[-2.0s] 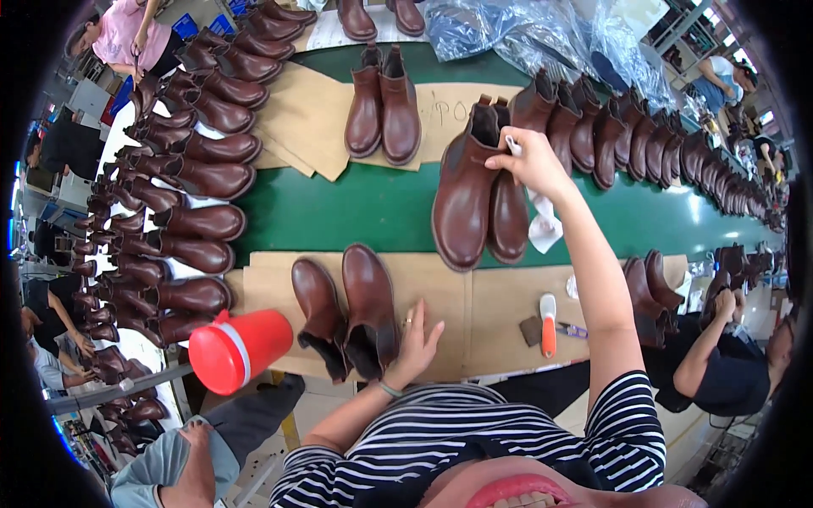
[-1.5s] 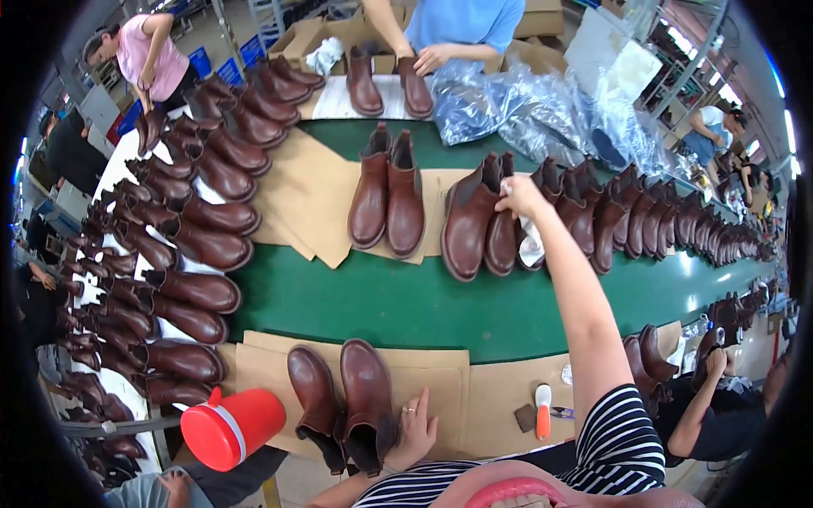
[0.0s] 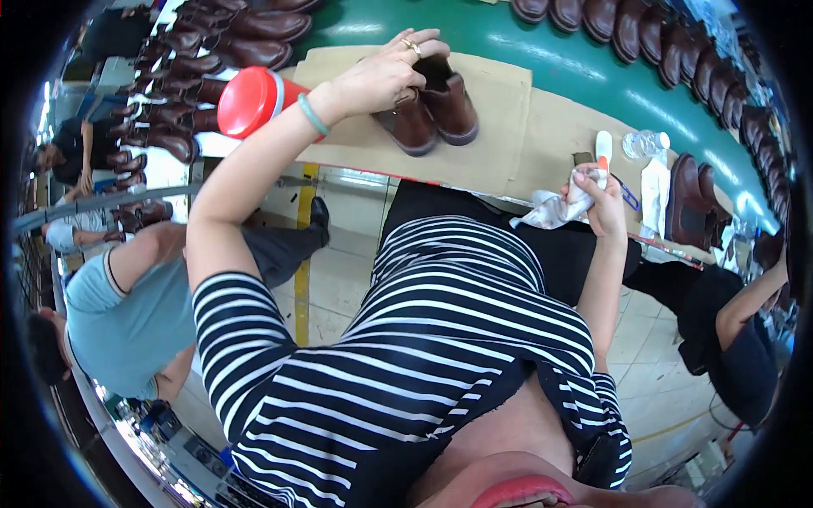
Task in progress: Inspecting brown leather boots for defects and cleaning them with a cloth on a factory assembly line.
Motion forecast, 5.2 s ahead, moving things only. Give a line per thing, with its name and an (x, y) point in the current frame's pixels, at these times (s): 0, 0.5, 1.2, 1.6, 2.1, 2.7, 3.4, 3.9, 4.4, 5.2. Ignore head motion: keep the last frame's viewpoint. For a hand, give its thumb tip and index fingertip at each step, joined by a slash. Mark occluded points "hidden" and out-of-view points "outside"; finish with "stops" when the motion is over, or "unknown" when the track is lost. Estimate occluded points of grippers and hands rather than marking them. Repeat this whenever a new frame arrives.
brown leather boot: (406, 121) (516, 152) (521, 150) (520, 150) (520, 150) (533, 148) (553, 135) (516, 117) (518, 130) (518, 143)
brown leather boot: (450, 104) (467, 121) (474, 141) (476, 122) (474, 121) (488, 118) (452, 91) (458, 100) (460, 88) (444, 112)
white cleaning cloth: (559, 203) (594, 195) (557, 152) (580, 114) (596, 196) (542, 230) (557, 222) (492, 202) (489, 204) (576, 218)
left hand: (409, 97)/(417, 92) (530, 95)/(512, 85) (552, 94)/(551, 79) (524, 72)/(528, 59) (449, 78)/(453, 59) (457, 148)/(462, 150) (418, 132)/(447, 132) (432, 141)/(441, 134) (460, 162)/(430, 132) (423, 149)/(417, 137)
right hand: (577, 174)/(578, 167) (629, 175)/(626, 175) (562, 85)/(569, 82) (561, 67)/(565, 65) (627, 172)/(618, 167) (542, 196)/(530, 193) (572, 184)/(561, 180) (472, 174)/(475, 166) (477, 185)/(477, 181) (579, 187)/(580, 182)

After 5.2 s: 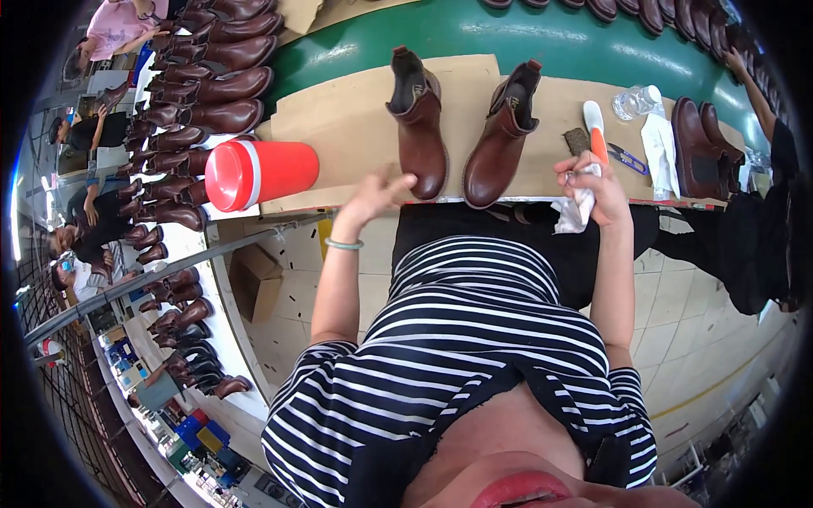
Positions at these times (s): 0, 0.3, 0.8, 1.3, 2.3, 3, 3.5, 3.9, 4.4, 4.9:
brown leather boot: (499, 142) (499, 142) (495, 140) (491, 116) (516, 127) (516, 127) (516, 127) (516, 127) (529, 133) (529, 137)
brown leather boot: (419, 130) (420, 132) (422, 133) (431, 95) (439, 106) (428, 109) (423, 115) (429, 112) (419, 117) (419, 117)
white cleaning cloth: (577, 203) (565, 130) (542, 112) (534, 159) (581, 115) (494, 115) (486, 121) (496, 129) (588, 132) (556, 106)
left hand: (407, 174)/(401, 160) (400, 79)/(396, 76) (401, 99)/(408, 80) (400, 140)/(411, 105) (427, 68)/(436, 47) (429, 89)/(407, 57) (432, 90)/(408, 56) (434, 85)/(408, 54) (537, 72)/(523, 72) (506, 104)/(496, 73)
right hand: (572, 170)/(573, 164) (537, 90)/(541, 85) (518, 87)/(515, 70) (508, 148)/(512, 110) (588, 73)/(579, 56) (453, 89)/(454, 91) (444, 84)/(446, 83) (453, 96)/(459, 93) (581, 101)/(580, 95) (533, 86)/(532, 87)

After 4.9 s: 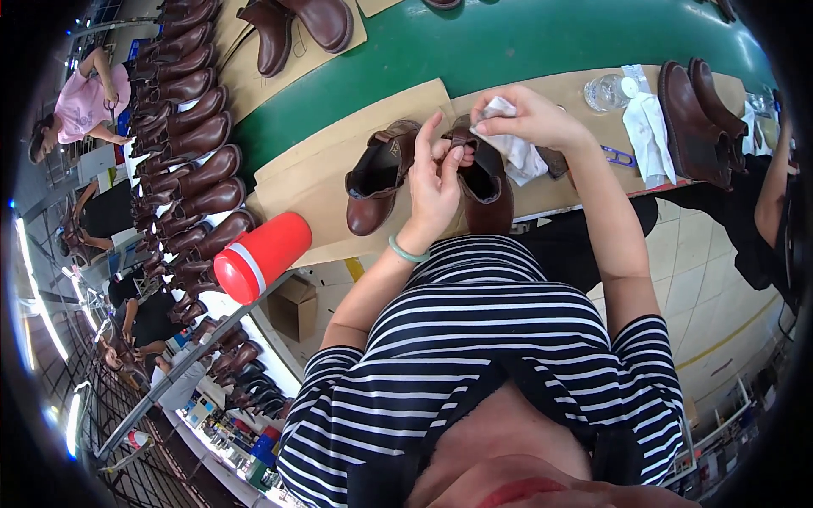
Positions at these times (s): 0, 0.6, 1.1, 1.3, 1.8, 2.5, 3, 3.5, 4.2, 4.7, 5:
brown leather boot: (484, 188) (485, 185) (482, 182) (482, 182) (485, 188) (473, 207) (472, 208) (471, 190) (466, 188) (459, 176) (461, 186)
brown leather boot: (379, 178) (379, 178) (379, 178) (379, 178) (398, 176) (405, 177) (405, 187) (389, 192) (404, 178) (404, 170) (408, 177)
white cleaning cloth: (511, 142) (505, 144) (598, 179) (576, 230) (553, 244) (539, 262) (535, 264) (540, 242) (521, 241) (506, 240) (542, 217)
left hand: (457, 150)/(439, 117) (451, 146)/(410, 107) (346, 124)/(347, 92) (283, 149)/(292, 136) (354, 194)/(385, 192) (375, 206)/(403, 196) (396, 222)/(432, 208) (446, 217)/(453, 202) (442, 217)/(454, 206) (440, 217)/(454, 208) (425, 224)/(454, 228)
right hand: (479, 128)/(480, 125) (464, 135)/(463, 131) (585, 171)/(585, 162) (567, 209)/(561, 201) (513, 206)/(512, 208) (514, 218)/(515, 217) (506, 226)/(507, 215) (520, 223)/(520, 204) (503, 230)/(508, 217) (482, 219)/(489, 208) (538, 184)/(547, 177)

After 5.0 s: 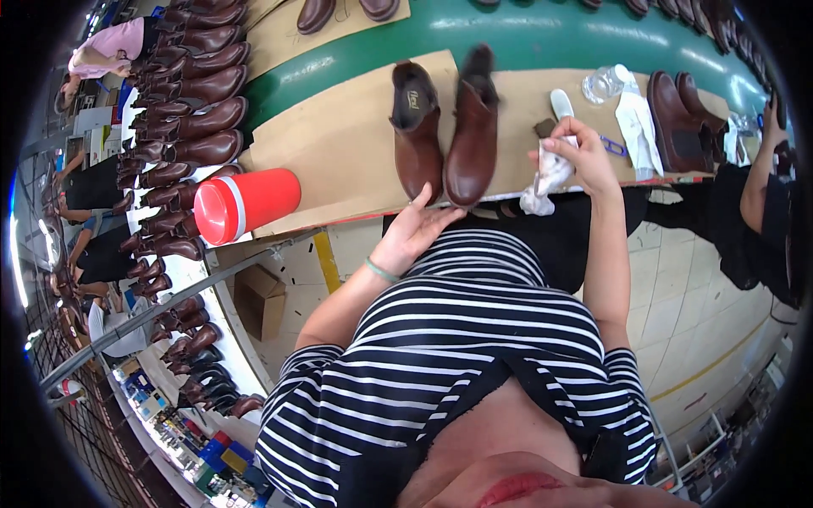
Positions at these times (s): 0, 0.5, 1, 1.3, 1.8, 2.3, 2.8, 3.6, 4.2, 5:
brown leather boot: (473, 133) (471, 139) (464, 123) (447, 41) outside outside stops
brown leather boot: (417, 133) (417, 124) (416, 123) (402, 42) outside outside stops
brown leather boot: (315, 14) (315, 14) (315, 14) (315, 14) outside outside (379, 111) (393, 141) (393, 141) (388, 134)
brown leather boot: (379, 8) (379, 8) (379, 8) (379, 8) outside outside (426, 104) (426, 117) (420, 113) (420, 113)
white cleaning cloth: (546, 178) (546, 126) (507, 62) (479, 27) outside outside (517, 127) (438, 63) (468, 66) (398, 61)
left hand: (426, 184)/(452, 196) (357, 137)/(359, 123) outside outside outside outside (424, 107)/(407, 98) (409, 46)/(404, 44) (402, 55)/(383, 26) (376, 58)/(376, 50)
right hand: (544, 144)/(552, 140) (453, 139)/(435, 90) (434, 112)/(452, 109) (430, 18)/(442, 13) outside outside (524, 91)/(519, 77) (404, 37)/(405, 32) (454, 27)/(454, 20) (378, 39)/(385, 35)

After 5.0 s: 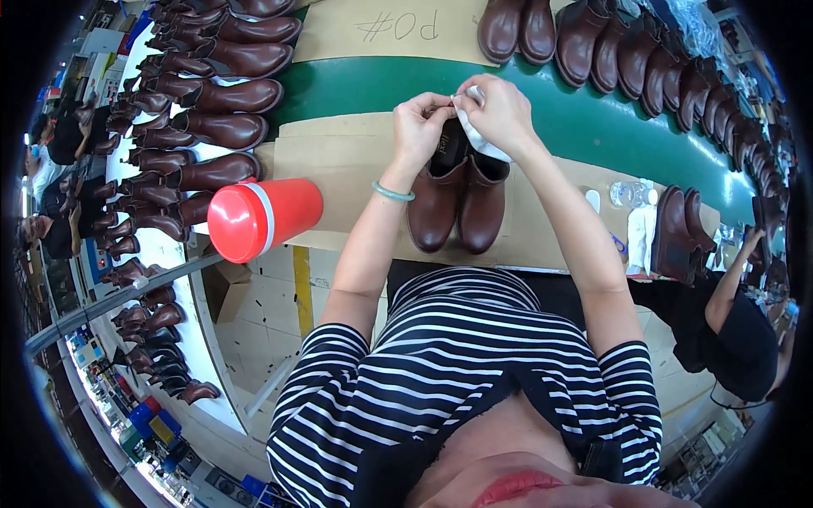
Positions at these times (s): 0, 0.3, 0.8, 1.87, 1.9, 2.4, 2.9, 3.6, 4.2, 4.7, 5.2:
white cleaning cloth: (478, 130) (553, 128) (539, 168) (503, 135) (502, 136) (511, 148) (516, 149) (514, 146) (515, 112) (503, 139) (498, 141)
left hand: (453, 112)/(456, 105) (446, 106)/(446, 91) (479, 115)/(478, 107) (478, 135)/(450, 88) (478, 135)/(448, 88) (479, 137)/(449, 89) (480, 140)/(448, 92) (482, 148)/(459, 100) (445, 119)/(443, 116) (446, 142)/(411, 109) (447, 136)/(412, 103)
right hand: (468, 99)/(473, 95) (557, 95)/(554, 91) (533, 149)/(530, 145) (483, 125)/(485, 121) (484, 127)/(485, 123) (491, 130)/(490, 126) (486, 129)/(486, 126) (488, 127)/(488, 128) (490, 101)/(488, 97) (454, 132)/(451, 128) (448, 127)/(449, 124)

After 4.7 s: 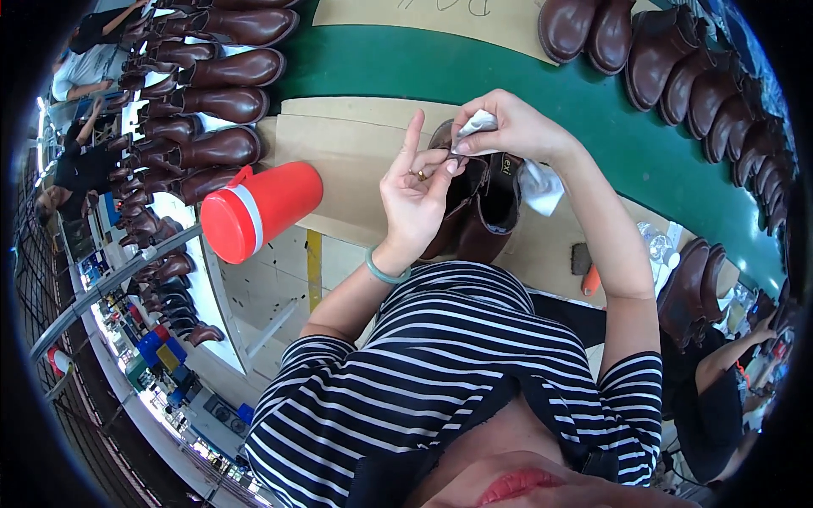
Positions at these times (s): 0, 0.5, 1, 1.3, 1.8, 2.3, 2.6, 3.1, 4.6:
brown leather boot: (451, 197) (450, 194) (444, 196) (442, 197) (438, 187) (438, 187) (447, 177) (450, 185) (455, 185)
brown leather boot: (490, 210) (490, 210) (490, 210) (490, 210) (490, 210) (490, 210) (504, 200) (504, 208) (504, 219)
white cleaning cloth: (521, 168) (514, 168) (528, 174) (522, 179) (576, 250) (512, 288) (507, 289) (508, 294) (536, 290)
left hand: (450, 162)/(414, 114) (453, 154)/(417, 106) (451, 143)/(418, 98) (446, 143)/(411, 94) (361, 141)/(374, 128) (400, 212)/(411, 201) (422, 235)/(426, 204) (434, 237)/(419, 200) (482, 212)/(479, 206)
right hand: (462, 150)/(460, 142) (457, 141)/(459, 135) (466, 137)/(465, 128) (463, 137)/(460, 127) (589, 232)/(595, 214) (505, 268)/(501, 246) (509, 264)/(505, 249) (512, 266)/(509, 258) (559, 268)/(554, 258)

